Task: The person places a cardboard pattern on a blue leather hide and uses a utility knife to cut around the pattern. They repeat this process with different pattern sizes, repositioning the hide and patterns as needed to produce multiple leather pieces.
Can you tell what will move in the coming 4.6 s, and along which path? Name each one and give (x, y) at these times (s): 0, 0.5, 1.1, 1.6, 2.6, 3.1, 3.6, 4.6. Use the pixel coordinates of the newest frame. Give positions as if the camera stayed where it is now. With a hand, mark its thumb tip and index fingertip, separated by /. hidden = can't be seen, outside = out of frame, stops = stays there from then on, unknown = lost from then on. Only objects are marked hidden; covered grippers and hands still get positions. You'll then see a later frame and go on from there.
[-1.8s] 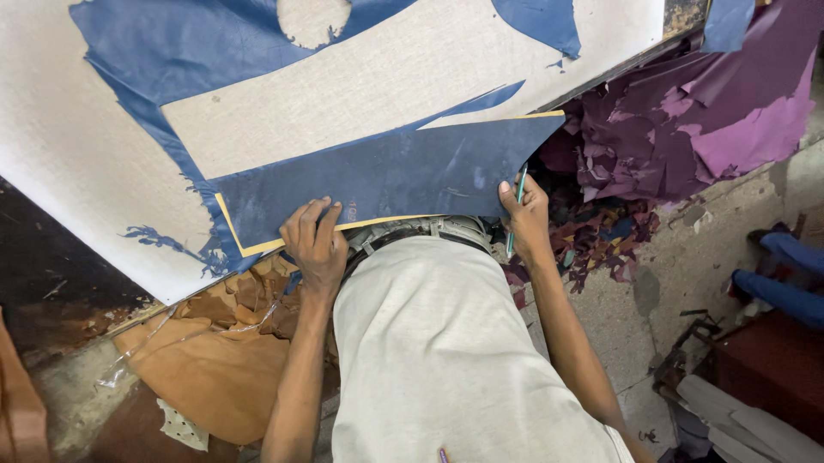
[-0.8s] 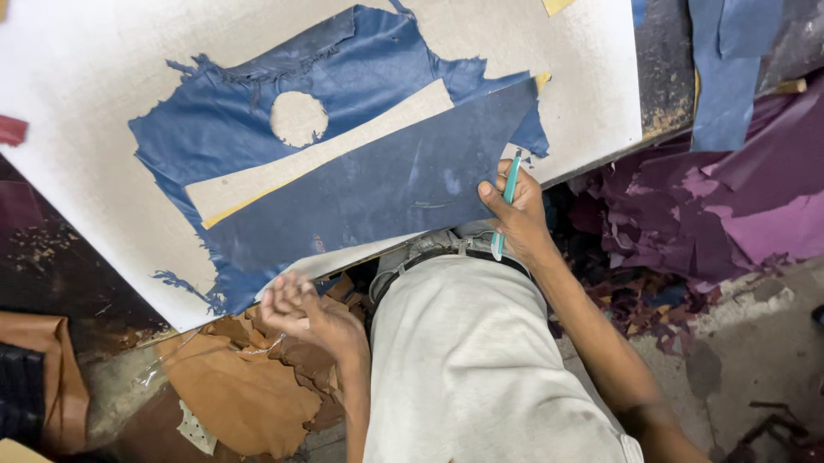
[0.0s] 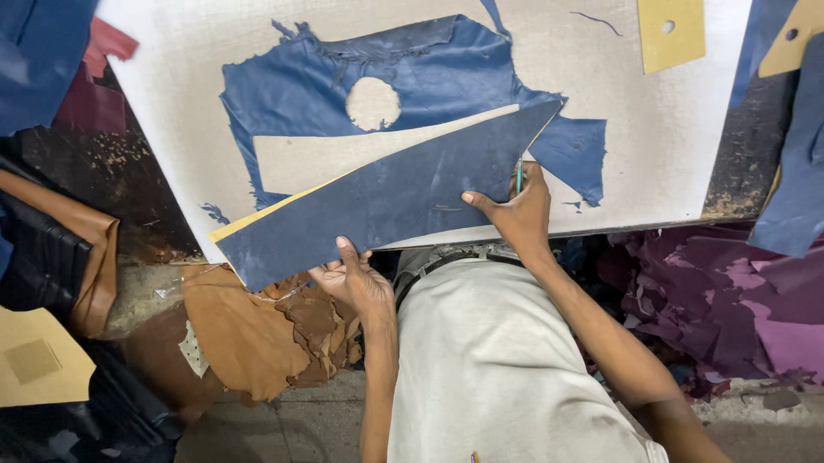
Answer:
green utility knife: (520, 180) (512, 185) (509, 209) (487, 222) (444, 193) (435, 196) (440, 201) (421, 228)
long curved blue leather panel: (393, 197) (373, 184) (359, 165) (374, 173) (349, 176) stops
long curved yellow cardboard pattern: (380, 174) (358, 155) (334, 128) (350, 134) stops
left hand: (342, 239)/(320, 240) (325, 212)/(315, 220) (307, 204)/(303, 202) (286, 198)/(282, 195) (220, 166)/(225, 174) stops
right hand: (463, 194)/(508, 178) (476, 180)/(494, 179) (475, 199)/(497, 178) (485, 224)/(481, 217) (430, 195)/(435, 158) (425, 200)/(428, 161) (433, 206)/(430, 166) (410, 231)/(408, 188)

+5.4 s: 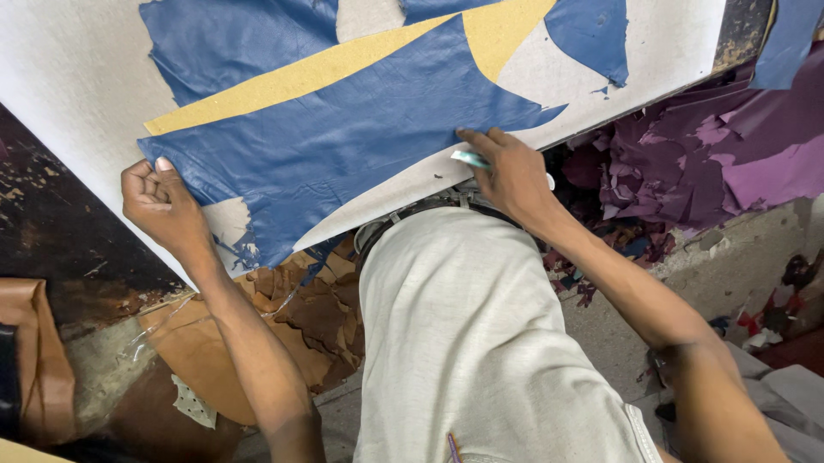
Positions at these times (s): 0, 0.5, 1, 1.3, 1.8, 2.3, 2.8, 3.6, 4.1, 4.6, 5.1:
green utility knife: (474, 161) (443, 162) (435, 163) (436, 151) (512, 93) (532, 98) (504, 96) (499, 116) (525, 113) (645, 134) (539, 144)
long curved blue leather panel: (328, 129) (331, 129) (329, 127) (328, 128) (334, 133) (332, 133) (327, 134) (312, 141) (321, 142) (401, 142) (358, 97)
long curved yellow cardboard pattern: (335, 64) (335, 64) (335, 64) (335, 64) (335, 64) (335, 64) (335, 64) (335, 64) (335, 64) (335, 64) (350, 151)
left hand: (161, 157)/(165, 163) (162, 157)/(165, 163) (159, 156)/(162, 162) (159, 156)/(163, 161) (177, 183)/(144, 164) (184, 192)/(163, 173) (278, 164)/(249, 135) (384, 146)/(360, 103) (402, 165)/(366, 118) (281, 192)/(296, 146) (210, 148)/(161, 135)
right hand: (467, 166)/(452, 123) (442, 167)/(418, 120) (446, 164)/(408, 122) (435, 160)/(420, 110) (482, 114)/(513, 105) (506, 108)/(528, 109) (466, 119)/(502, 97) (455, 129)/(490, 143) (497, 110)/(511, 127) (614, 94)/(611, 91) (528, 97)/(531, 87)

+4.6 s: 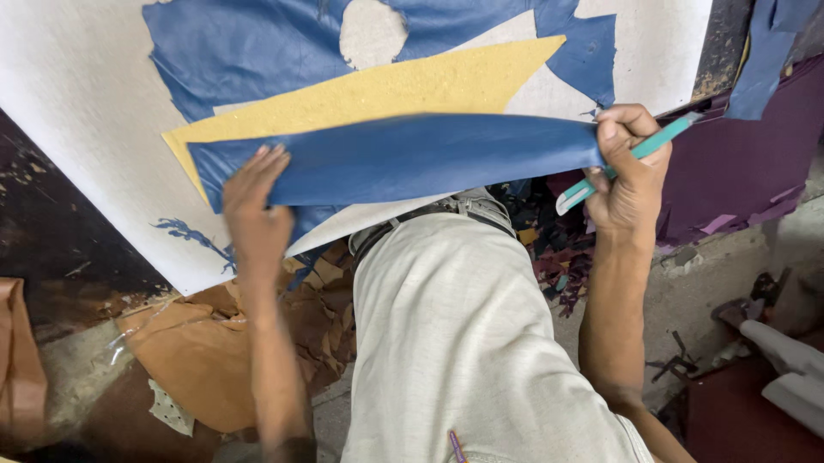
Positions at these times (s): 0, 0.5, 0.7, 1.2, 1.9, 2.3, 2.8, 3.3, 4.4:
green utility knife: (628, 159) (528, 162) (525, 146) outside hidden hidden (600, 1) outside (612, 72)
long curved blue leather panel: (399, 158) (357, 111) (364, 112) outside hidden hidden outside outside hidden
long curved yellow cardboard pattern: (367, 98) (347, 161) (350, 161) outside hidden hidden outside outside hidden
blue leather hide with a hole: (315, 36) (315, 36) (315, 36) (315, 36) (315, 36) (315, 36) outside outside (407, 90)
tapered blue leather offcut: hidden hidden hidden hidden (300, 212) (309, 218) (340, 285) stops
left hand: (274, 198)/(291, 154) (204, 152)/(155, 137) (221, 169)/(195, 162) (124, 100)/(109, 70) (262, 216)/(259, 231) (284, 254)/(284, 261) (226, 246)/(218, 251) (101, 35)/(100, 28) (552, 111)/(540, 56)
right hand: (601, 120)/(598, 117) (520, 117)/(522, 107) (503, 118)/(507, 130) outside (307, 180)/(260, 161) (421, 151)/(400, 140) (557, 4)/outside outside (573, 107)/(587, 82)

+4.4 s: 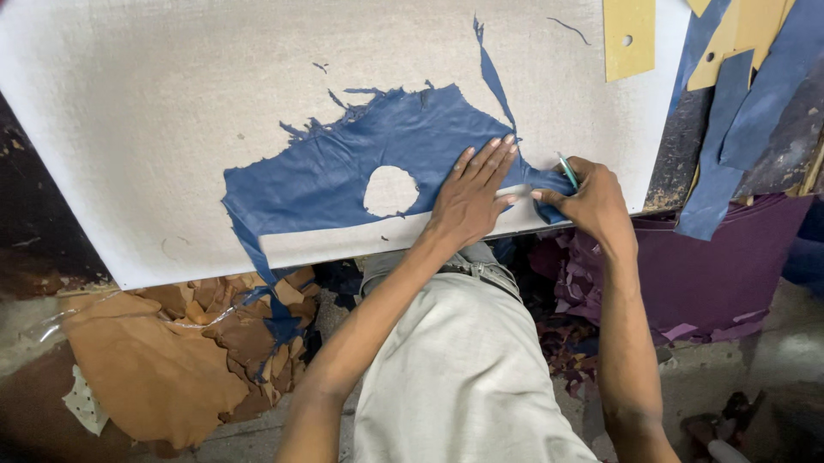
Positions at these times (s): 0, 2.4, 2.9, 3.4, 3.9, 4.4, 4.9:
green utility knife: (569, 175) (718, 50) (647, 190) (535, 195) (507, 194) (512, 195) (515, 181)
blue leather hide with a hole: (373, 154) (360, 166) (359, 170) (345, 178) stops
small yellow cardboard pattern with a hole: hidden (708, 57) (619, 130) (477, 161) (450, 164) (454, 170) (449, 160)
left hand: (513, 197)/(509, 148) (452, 175)/(458, 137) (527, 174)/(509, 128) (439, 222)/(435, 194) (444, 220)/(435, 196) (447, 221)/(438, 199) (450, 211)/(439, 188)
right hand: (531, 198)/(548, 178) outside (627, 160)/(637, 149) (504, 189)/(508, 177) (475, 198)/(487, 176) (486, 197)/(490, 176) (503, 183)/(503, 155)

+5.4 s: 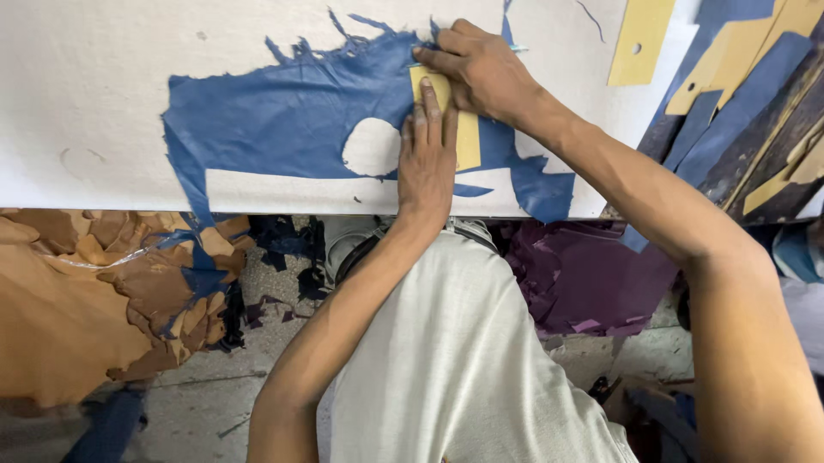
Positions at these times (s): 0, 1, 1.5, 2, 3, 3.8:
green utility knife: (514, 49) (477, 86) (568, 265) (412, 93) (498, 188) (525, 115)
jagged blue leather offcut with thin tail: hidden (539, 183) (517, 186) hidden hidden hidden
small yellow cardboard pattern with a hole: (451, 118) (446, 111) (437, 110) (441, 102) (450, 130) (459, 201)
left hand: (446, 152)/(448, 94) (450, 168)/(453, 90) (439, 121)/(443, 81) (436, 115)/(450, 72) (454, 153)/(445, 87) (456, 217)/(468, 162)
right hand: (449, 80)/(420, 48) (479, 113)/(482, 92) (513, 223)/(514, 211) (415, 113)/(416, 89) (450, 207)/(428, 179) (519, 119)/(520, 115)

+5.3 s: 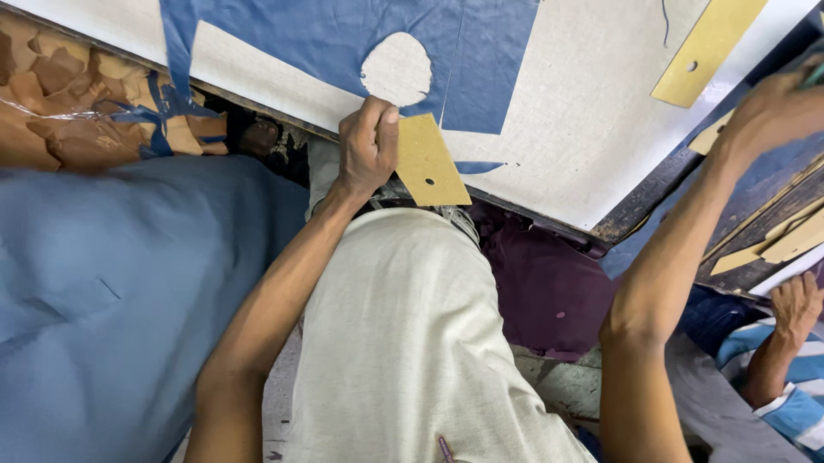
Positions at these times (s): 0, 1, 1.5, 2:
green utility knife: (811, 77) (519, 46) outside (559, 125)
small yellow cardboard pattern with a hole: (427, 159) (383, 133) (362, 142) (364, 120)
small four-sided blue leather piece: (489, 64) (482, 87) outside outside
left hand: (391, 111)/(395, 116) (328, 89)/(329, 102) (322, 102)/(319, 112) (333, 86)/(324, 91)
right hand: (818, 34)/(821, 29) (514, 65)/(517, 36) outside (558, 106)/(532, 108)

